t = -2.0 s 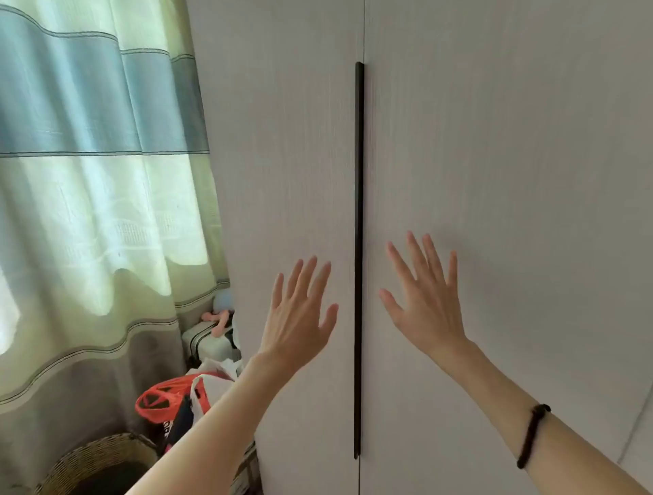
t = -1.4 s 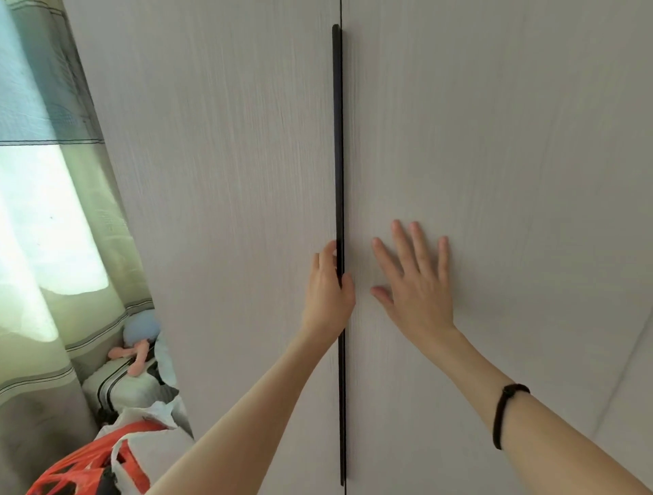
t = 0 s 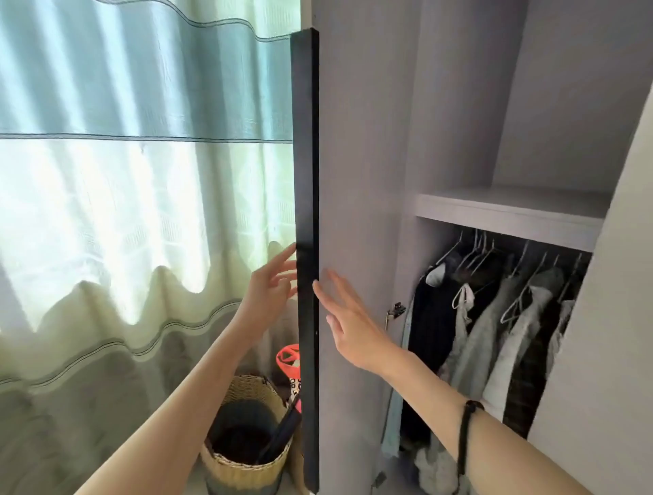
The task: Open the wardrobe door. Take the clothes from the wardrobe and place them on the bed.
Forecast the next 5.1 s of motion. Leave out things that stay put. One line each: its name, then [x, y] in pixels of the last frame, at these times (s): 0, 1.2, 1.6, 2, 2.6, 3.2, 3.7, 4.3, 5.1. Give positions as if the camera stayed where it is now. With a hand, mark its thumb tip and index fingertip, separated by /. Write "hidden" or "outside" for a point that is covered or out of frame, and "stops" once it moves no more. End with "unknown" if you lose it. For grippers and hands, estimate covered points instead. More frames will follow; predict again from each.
wardrobe door with long black handle: [352, 245] [406, 231] stops
plain wardrobe door without handle: [607, 347] [607, 347] [607, 347] outside outside outside hidden hidden outside
left hand: [284, 282]/[294, 239] [369, 263]/[373, 225] [560, 304]/[567, 263] [626, 284]/[615, 219] [610, 318]/[600, 242] outside unknown
right hand: [325, 311]/[312, 274] [406, 271]/[413, 229] [613, 307]/[632, 258] outside [624, 348]/outside outside unknown

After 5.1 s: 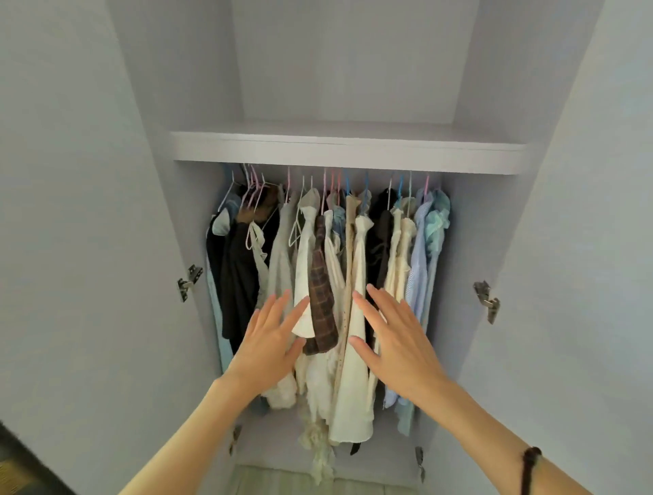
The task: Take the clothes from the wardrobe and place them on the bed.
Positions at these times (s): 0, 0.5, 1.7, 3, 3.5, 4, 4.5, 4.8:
light blue knit sweater on blue hanger: [218, 327] [218, 327] [218, 327] [241, 261] [238, 254] [241, 273] [280, 275] [291, 295]
left hand: [302, 331]/[303, 288] [225, 270]/[217, 246] [241, 222]/[242, 211] [231, 210]/[232, 219] [228, 198]/[232, 208] [238, 229]/[236, 239] [213, 235]/[206, 213] [216, 256]/[212, 235]
right hand: [350, 332]/[355, 293] [250, 252]/[259, 249] [260, 212]/[260, 205] [276, 211]/[274, 200] [248, 202]/[245, 200] [240, 216]/[233, 216] [279, 231]/[278, 237] [295, 229]/[289, 236]

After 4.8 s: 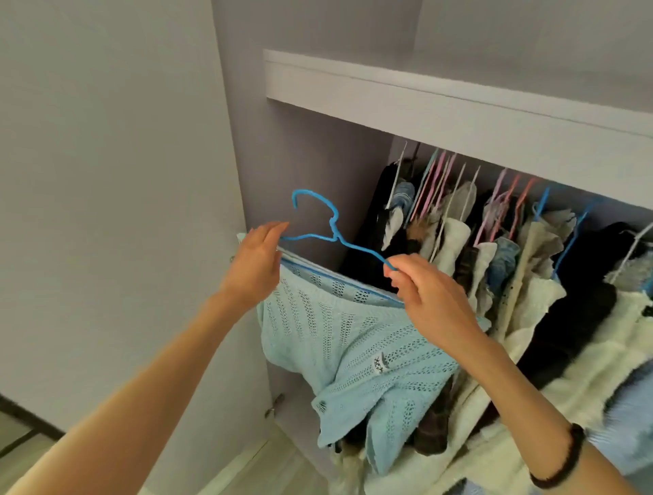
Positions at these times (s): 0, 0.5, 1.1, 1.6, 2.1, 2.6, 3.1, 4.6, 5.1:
light blue knit sweater on blue hanger: [352, 352] [214, 469] hidden hidden hidden hidden hidden hidden hidden
left hand: [273, 252]/[281, 220] [3, 467]/[2, 458] unknown
right hand: [391, 268]/[379, 271] [206, 333]/[197, 337] unknown

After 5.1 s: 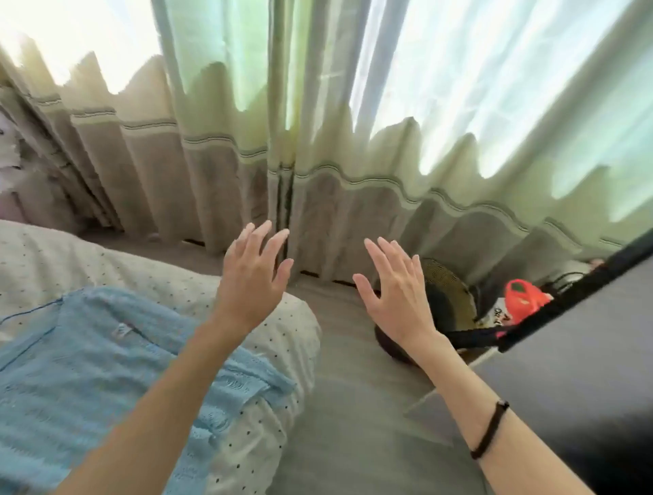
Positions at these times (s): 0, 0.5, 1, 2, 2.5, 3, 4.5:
left hand: [289, 261]/[283, 242] outside outside outside outside outside outside
right hand: [358, 274]/[366, 240] outside outside outside outside outside outside

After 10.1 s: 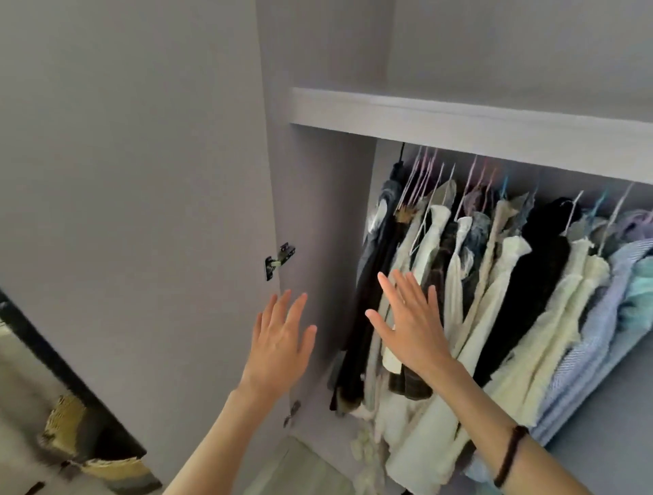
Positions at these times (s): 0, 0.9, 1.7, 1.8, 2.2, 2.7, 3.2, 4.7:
blue jeans on brown hanger: [377, 225] [380, 208] [375, 206] [374, 200] [353, 209] [309, 272] [340, 338] hidden
left hand: [313, 326]/[302, 293] [387, 209]/[380, 197] [368, 187]/[362, 194] [364, 180]/[357, 189] [344, 211]/[336, 217] [321, 261]/[306, 268] [286, 268]/[290, 258] unknown
right hand: [366, 304]/[380, 266] [397, 227]/[398, 226] [402, 228]/[402, 222] [401, 228]/[400, 221] [379, 201]/[380, 191] [327, 221]/[321, 223] [355, 269]/[368, 285] outside

